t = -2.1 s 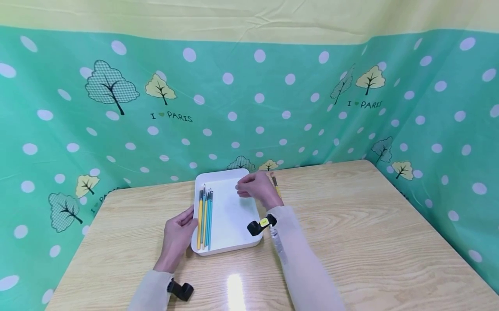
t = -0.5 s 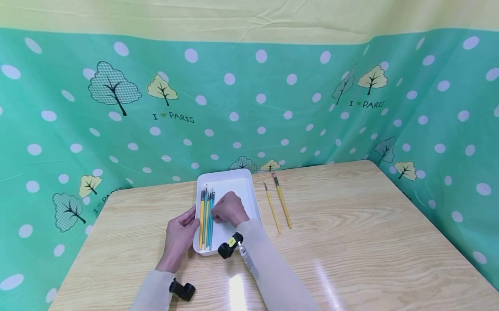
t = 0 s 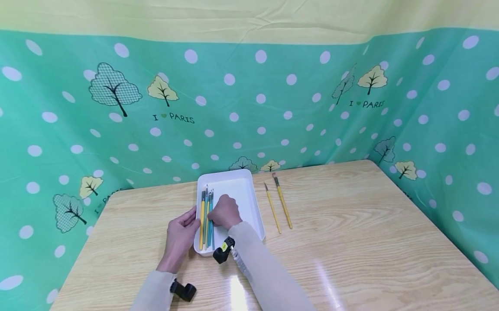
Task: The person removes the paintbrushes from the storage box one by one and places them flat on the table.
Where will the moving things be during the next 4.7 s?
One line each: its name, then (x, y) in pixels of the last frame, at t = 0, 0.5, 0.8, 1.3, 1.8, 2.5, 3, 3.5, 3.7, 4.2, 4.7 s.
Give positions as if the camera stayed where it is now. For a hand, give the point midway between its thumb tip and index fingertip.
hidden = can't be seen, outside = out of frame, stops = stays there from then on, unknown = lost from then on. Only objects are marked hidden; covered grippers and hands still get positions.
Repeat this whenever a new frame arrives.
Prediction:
teal paintbrush: (209, 219) (213, 215) (215, 216) (217, 214) (222, 213) (229, 213) (237, 212) (243, 210) (244, 210) (249, 208) (258, 205)
right hand: (208, 217) (208, 213) (209, 212) (211, 210) (215, 207) (223, 205) (231, 203) (237, 202) (239, 202) (244, 200) (253, 195)

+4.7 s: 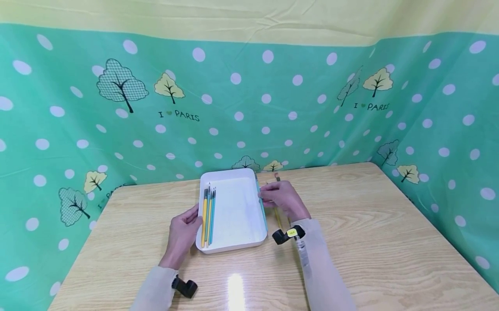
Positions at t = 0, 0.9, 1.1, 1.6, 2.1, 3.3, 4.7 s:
teal paintbrush: (261, 204) (275, 200) (278, 199) (285, 200) (292, 200) stops
right hand: (256, 194) (271, 191) (274, 190) (281, 189) (290, 189) (294, 194) (293, 197)

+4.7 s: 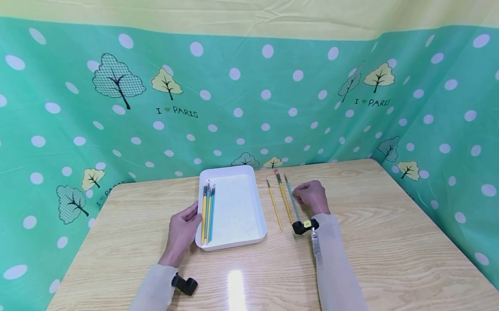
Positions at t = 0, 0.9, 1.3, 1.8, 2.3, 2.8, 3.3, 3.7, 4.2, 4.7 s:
right hand: (293, 194) (290, 188) (286, 185) (274, 185) (252, 183) (235, 185) (220, 196) (211, 203) (208, 208) (204, 217)

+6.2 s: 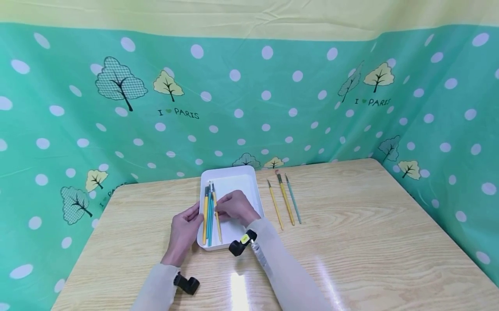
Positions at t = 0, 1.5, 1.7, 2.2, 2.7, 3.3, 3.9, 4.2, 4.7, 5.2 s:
thin yellow paintbrush: (217, 213) (227, 210) (230, 210) (236, 209) (242, 207) (250, 205) (258, 203) (264, 202) (272, 199) (283, 197)
right hand: (211, 209) (222, 204) (225, 204) (230, 202) (238, 201) (246, 199) (254, 196) (259, 194) (268, 193) (280, 190)

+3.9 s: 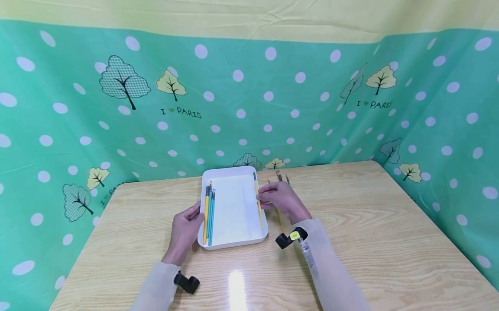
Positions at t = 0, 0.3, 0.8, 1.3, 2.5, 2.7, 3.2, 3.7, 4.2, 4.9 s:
thin yellow paintbrush: (259, 203) (265, 203) (273, 199) (285, 197) (304, 195) (304, 195) (306, 198) stops
right hand: (255, 196) (260, 194) (269, 193) (281, 190) (300, 190) (301, 190) (301, 193) (301, 194) (300, 195) (300, 191)

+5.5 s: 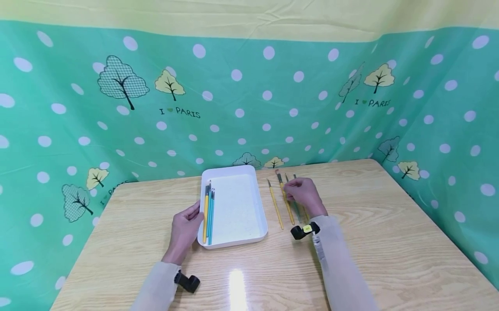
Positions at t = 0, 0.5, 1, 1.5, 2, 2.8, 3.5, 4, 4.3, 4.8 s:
right hand: (282, 188) (271, 186) (255, 185) (237, 193) (221, 203) (209, 212) (202, 217) (203, 219) (205, 215) (210, 211)

